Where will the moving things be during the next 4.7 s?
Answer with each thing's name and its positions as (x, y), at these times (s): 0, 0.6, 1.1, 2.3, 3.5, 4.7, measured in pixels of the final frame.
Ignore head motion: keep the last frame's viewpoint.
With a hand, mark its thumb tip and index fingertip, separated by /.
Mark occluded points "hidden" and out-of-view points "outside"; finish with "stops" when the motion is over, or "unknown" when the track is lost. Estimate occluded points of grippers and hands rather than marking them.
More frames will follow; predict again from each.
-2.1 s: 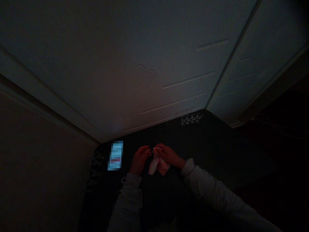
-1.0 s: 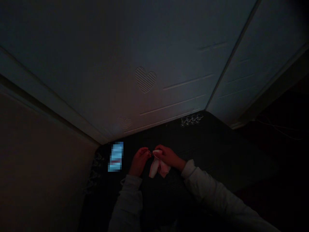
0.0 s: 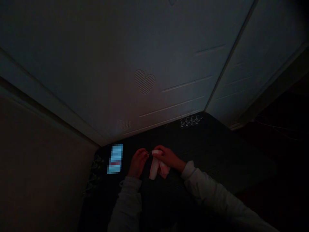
pink cloth: (159, 167) (160, 164) (161, 166) (161, 166) (159, 154) (157, 167)
small clear stemmed glass: (150, 153) (150, 152) (152, 154) (151, 153) (145, 150) (152, 156)
left hand: (145, 153)/(144, 149) (143, 152)/(143, 149) (144, 153)/(145, 150) (145, 152)/(147, 150) (136, 152)/(138, 149) (146, 153)/(149, 150)
right hand: (155, 154)/(154, 152) (157, 151)/(155, 149) (157, 153)/(156, 153) (157, 152)/(158, 152) (166, 140)/(164, 142) (157, 156)/(154, 155)

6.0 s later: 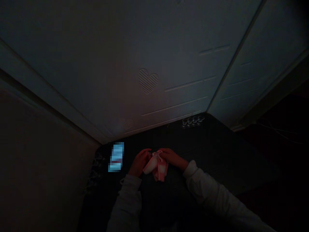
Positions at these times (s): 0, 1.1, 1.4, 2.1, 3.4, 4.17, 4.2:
left hand: (148, 152)/(150, 150) (149, 153)/(150, 151) (149, 153)/(150, 151) (149, 153)/(150, 151) (153, 158)/(153, 152) stops
right hand: (159, 154)/(159, 158) (157, 153)/(157, 157) (156, 156)/(157, 156) (156, 156)/(157, 156) (156, 153)/(158, 154) (160, 147)/(160, 152) (160, 147)/(160, 151)

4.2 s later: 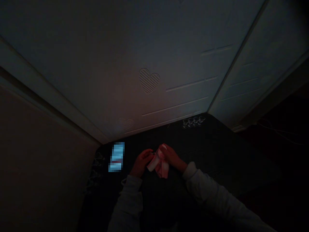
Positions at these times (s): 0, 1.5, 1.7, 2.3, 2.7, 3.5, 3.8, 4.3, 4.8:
left hand: (153, 156)/(152, 151) (156, 159)/(155, 155) (156, 158)/(155, 154) (148, 152)/(149, 151) (148, 151)/(150, 152) (152, 157)/(150, 150) (152, 156)/(151, 150) (150, 153)/(151, 153) (155, 157)/(153, 157)
right hand: (161, 147)/(161, 152) (161, 148)/(159, 148) (162, 147)/(159, 147) (158, 152)/(156, 147) (158, 151)/(157, 150) (159, 148)/(159, 150) (159, 148)/(159, 150) (158, 149)/(158, 150) (156, 153)/(159, 150)

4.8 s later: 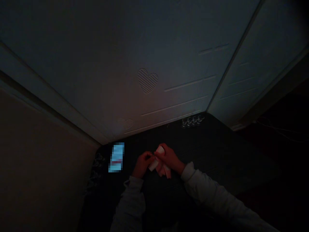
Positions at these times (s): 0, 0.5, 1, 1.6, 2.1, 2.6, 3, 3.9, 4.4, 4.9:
pink cloth: (160, 165) (161, 165) (161, 165) (160, 165) (160, 165) (161, 171) (162, 172) (159, 169) stops
small clear stemmed glass: (154, 154) (155, 155) (155, 155) (154, 153) (153, 154) (153, 154) (153, 154) (151, 154) (150, 153) (148, 152)
left hand: (154, 157)/(153, 157) (155, 158)/(154, 157) (155, 157)/(154, 157) (151, 154)/(151, 150) (150, 154)/(150, 150) (152, 155)/(152, 152) (152, 155)/(153, 151) (149, 153)/(149, 149) (145, 151)/(146, 148) (143, 150)/(145, 148)
right hand: (156, 153)/(158, 150) (156, 151)/(159, 152) (160, 147)/(160, 152) (160, 148)/(161, 154) (158, 150)/(160, 155) (156, 156)/(158, 159) (153, 160)/(157, 158) (154, 158)/(153, 153) (154, 158)/(152, 151) (154, 157)/(152, 150)

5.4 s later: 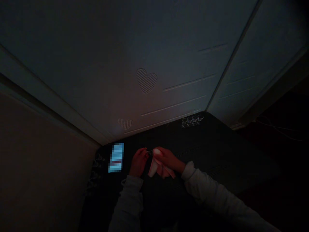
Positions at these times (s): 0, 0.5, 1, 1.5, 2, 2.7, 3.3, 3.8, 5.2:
pink cloth: (159, 167) (161, 167) (162, 166) (161, 172) (162, 172) (161, 160) (159, 160) (159, 163) (160, 165)
left hand: (145, 151)/(146, 149) (150, 155)/(149, 150) (149, 154)/(149, 149) (149, 154)/(150, 151) (152, 157)/(153, 151) (147, 152)/(149, 150) (153, 155)/(151, 151) (155, 156)/(155, 151) (150, 152)/(150, 150)
right hand: (155, 155)/(153, 153) (156, 152)/(157, 157) (157, 149)/(158, 155) (157, 154)/(156, 158) (155, 156)/(157, 158) (162, 145)/(162, 146) (161, 147)/(161, 140) (159, 148)/(159, 142) (156, 155)/(154, 154)

